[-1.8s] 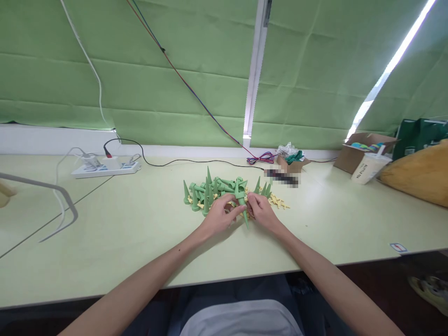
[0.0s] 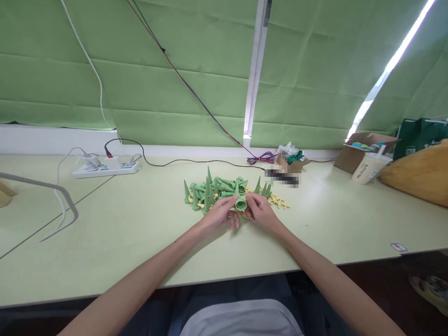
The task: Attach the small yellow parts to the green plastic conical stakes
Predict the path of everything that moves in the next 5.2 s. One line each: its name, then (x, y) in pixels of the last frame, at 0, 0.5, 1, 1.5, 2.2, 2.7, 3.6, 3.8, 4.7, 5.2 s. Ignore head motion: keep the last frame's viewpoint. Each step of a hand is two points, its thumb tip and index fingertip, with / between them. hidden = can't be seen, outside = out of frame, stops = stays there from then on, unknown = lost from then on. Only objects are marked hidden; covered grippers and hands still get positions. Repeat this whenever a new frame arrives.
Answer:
left hand: (242, 196)/(245, 208) (242, 200)/(242, 210) (244, 206)/(234, 212) (243, 208)/(237, 214) (243, 212)/(251, 208) (243, 210)/(249, 204) (243, 208)/(244, 204) (245, 208)/(244, 205) (245, 204)/(241, 207) (241, 197)/(239, 207)
right hand: (246, 196)/(247, 210) (245, 197)/(251, 209) (245, 196)/(252, 215) (244, 195)/(254, 217) (245, 195)/(256, 215) (245, 196)/(255, 214) (245, 197)/(252, 215) (244, 197)/(251, 215) (244, 200)/(250, 212) (239, 203)/(249, 213)

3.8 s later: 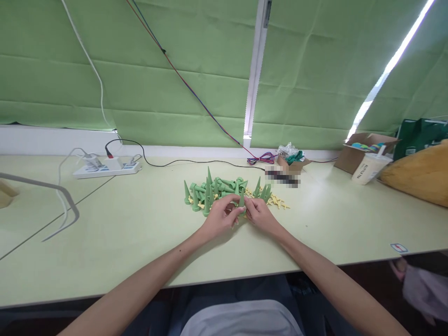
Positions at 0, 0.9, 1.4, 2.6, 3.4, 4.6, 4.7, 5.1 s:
green plastic conical stake: (242, 202) (241, 208) (238, 208) (237, 208) (237, 206) (233, 221) stops
left hand: (245, 208)/(244, 205) (244, 204)/(241, 207) (241, 198)/(239, 208) (242, 199)/(244, 212) (242, 200)/(235, 208) (233, 204)/(233, 207) (234, 203)/(234, 207) (242, 206)/(240, 209)
right hand: (244, 198)/(251, 215) (244, 200)/(250, 213) (239, 203)/(249, 214) (233, 216)/(247, 221) (235, 214)/(250, 218) (241, 208)/(239, 212) (241, 207)/(240, 212) (243, 199)/(242, 203)

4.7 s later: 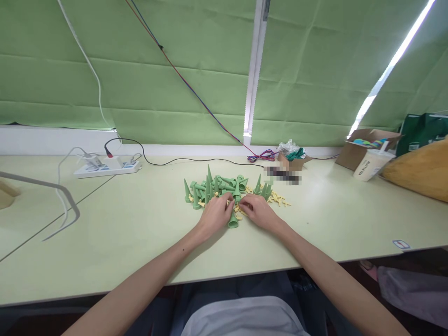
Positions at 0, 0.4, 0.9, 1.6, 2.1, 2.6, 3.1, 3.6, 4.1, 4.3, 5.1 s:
green plastic conical stake: (233, 218) (235, 217) (234, 218) (234, 213) (234, 213) (234, 206) stops
left hand: (234, 201)/(234, 205) (242, 204)/(240, 207) (238, 204)/(238, 210) (240, 209)/(236, 217) (240, 212)/(236, 220) (235, 200)/(239, 202) (232, 196)/(238, 195) stops
right hand: (241, 204)/(241, 209) (243, 197)/(243, 201) (241, 201)/(238, 202) (243, 197)/(240, 200) (241, 198)/(240, 200) (245, 194)/(243, 199) (244, 194)/(245, 204) (243, 196)/(241, 201) (241, 199)/(240, 202) stops

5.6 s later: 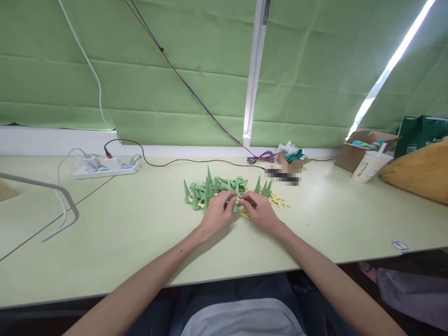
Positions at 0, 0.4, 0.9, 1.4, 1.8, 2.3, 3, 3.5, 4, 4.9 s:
left hand: (235, 198)/(240, 198) (235, 199)/(240, 198) (236, 198)/(240, 200) (237, 200)/(242, 201) (235, 198)/(239, 198) (236, 199)/(240, 199) (234, 198)/(239, 198) (234, 198)/(238, 197) (242, 204)/(244, 197) (241, 206)/(242, 197)
right hand: (241, 200)/(241, 204) (241, 199)/(244, 207) (241, 200)/(241, 206) (241, 198)/(250, 211) (239, 202)/(240, 204) (240, 201)/(244, 209) (240, 201)/(242, 206) (241, 200)/(240, 203) (244, 195)/(250, 208) (244, 195)/(252, 206)

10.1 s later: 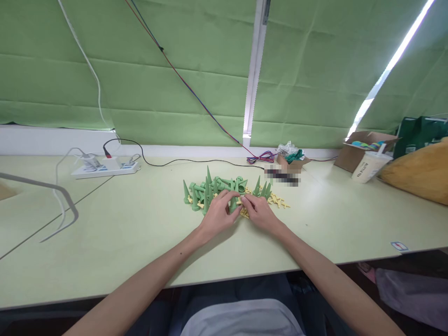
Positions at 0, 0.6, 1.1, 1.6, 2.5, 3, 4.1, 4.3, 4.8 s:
green plastic conical stake: (233, 204) (232, 204) (232, 204) (233, 205) (234, 205) (235, 205) (237, 211) stops
left hand: (241, 206)/(241, 199) (240, 205)/(241, 199) (240, 205)/(241, 198) (241, 206)/(242, 199) (241, 207)/(243, 200) (240, 210)/(243, 200) (243, 219)/(244, 193) stops

